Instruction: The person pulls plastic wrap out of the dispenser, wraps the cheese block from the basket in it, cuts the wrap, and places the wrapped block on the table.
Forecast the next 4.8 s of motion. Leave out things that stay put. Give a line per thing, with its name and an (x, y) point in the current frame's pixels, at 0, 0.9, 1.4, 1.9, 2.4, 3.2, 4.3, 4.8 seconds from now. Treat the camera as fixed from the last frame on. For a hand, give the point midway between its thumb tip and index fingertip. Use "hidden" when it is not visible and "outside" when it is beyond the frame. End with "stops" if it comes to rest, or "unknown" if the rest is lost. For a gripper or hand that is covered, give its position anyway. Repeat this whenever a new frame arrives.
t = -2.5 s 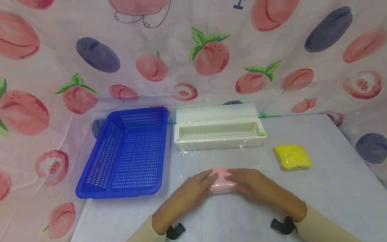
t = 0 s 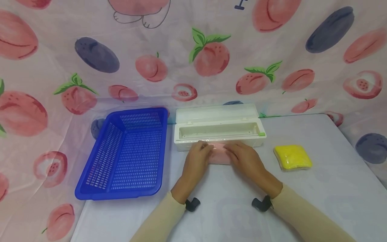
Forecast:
green slide cutter: (262, 134) (262, 134) (262, 134) hidden hidden hidden (233, 136) hidden
left hand: (213, 149) (216, 149) (245, 130) (259, 135) (254, 132) (244, 132) (230, 135) (232, 134)
right hand: (226, 149) (234, 145) (259, 133) (258, 137) stops

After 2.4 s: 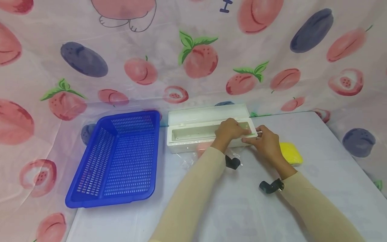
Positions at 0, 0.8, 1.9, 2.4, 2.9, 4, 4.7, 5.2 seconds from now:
green slide cutter: hidden hidden (225, 136) hidden hidden (169, 141) stops
left hand: (246, 131) (236, 132) (223, 135) (224, 134) (203, 136) (171, 138) (186, 153) (187, 154)
right hand: (249, 137) (250, 137) (249, 136) (249, 136) (249, 135) (248, 137) (252, 136) (240, 145)

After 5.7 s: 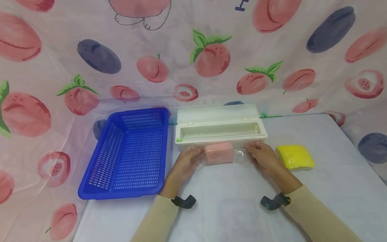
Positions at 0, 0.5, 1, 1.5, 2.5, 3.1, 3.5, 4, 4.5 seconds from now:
pink cheese block: (219, 153) (227, 162) (226, 166) (229, 181) (227, 180) stops
clear plastic wrap sheet: (221, 154) (228, 162) (228, 166) (229, 183) (227, 184) (227, 179) stops
left hand: (201, 150) (209, 163) (215, 163) (217, 181) (216, 192) (225, 196) (223, 188) (223, 192) (224, 196)
right hand: (245, 146) (243, 149) (244, 150) (243, 152) (241, 194) (234, 196) (231, 186) (231, 192) (233, 192)

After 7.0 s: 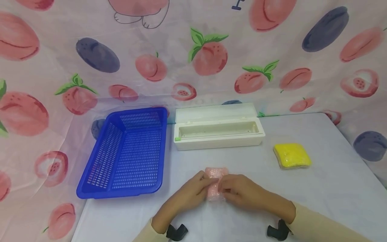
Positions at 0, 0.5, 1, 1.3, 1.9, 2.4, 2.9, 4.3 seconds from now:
pink cheese block: (216, 183) (220, 183) (219, 183) (219, 184) (219, 186) (226, 193) (230, 183) (257, 156)
clear plastic wrap sheet: (216, 186) (220, 183) (219, 183) (219, 184) (219, 186) (226, 193) (230, 183) (257, 156)
left hand: (215, 184) (217, 189) (216, 178) (217, 184) (216, 191) (222, 190) (225, 177) (253, 161)
right hand: (222, 195) (225, 188) (221, 185) (223, 192) (224, 192) (230, 182) (237, 176) (264, 152)

